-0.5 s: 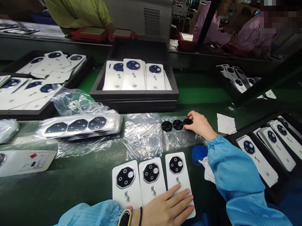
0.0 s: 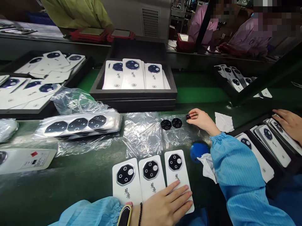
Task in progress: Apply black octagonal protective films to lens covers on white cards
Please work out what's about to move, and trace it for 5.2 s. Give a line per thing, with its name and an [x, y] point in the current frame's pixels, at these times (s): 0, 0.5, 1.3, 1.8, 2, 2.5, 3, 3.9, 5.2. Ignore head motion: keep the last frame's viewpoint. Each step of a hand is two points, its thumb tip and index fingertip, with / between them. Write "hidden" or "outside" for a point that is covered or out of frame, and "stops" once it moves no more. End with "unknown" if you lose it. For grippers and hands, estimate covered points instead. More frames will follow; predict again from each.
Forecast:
black octagonal film: [189, 117] [188, 126] [175, 159] [177, 156] [176, 159] stops
left hand: [185, 217]/[192, 202] [180, 196]/[185, 190] [170, 159]/[165, 164] [171, 160]/[169, 162] [173, 177]/[172, 181] [173, 192]/[178, 177] stops
right hand: [188, 121]/[188, 115] [188, 131]/[184, 121] [179, 150]/[179, 147] [179, 147]/[178, 146] [179, 150]/[177, 148] [178, 152]/[178, 155] [177, 154]/[177, 156] [180, 153]/[177, 158] [183, 155]/[177, 161]

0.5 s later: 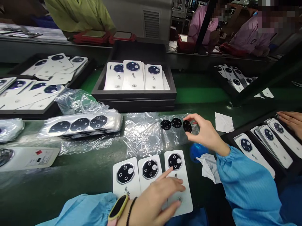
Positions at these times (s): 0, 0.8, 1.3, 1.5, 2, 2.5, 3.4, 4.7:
black octagonal film: [187, 126] [173, 159] [176, 156] [175, 159] stops
left hand: [178, 195]/[184, 189] [169, 158]/[164, 164] [169, 159]/[168, 162] [172, 176]/[170, 180] [172, 191]/[177, 176] stops
right hand: [187, 131]/[183, 121] [177, 150]/[177, 147] [178, 147]/[177, 146] [178, 150]/[176, 148] [177, 152]/[177, 154] [176, 153]/[176, 156] [179, 153]/[176, 158] [182, 155]/[176, 161]

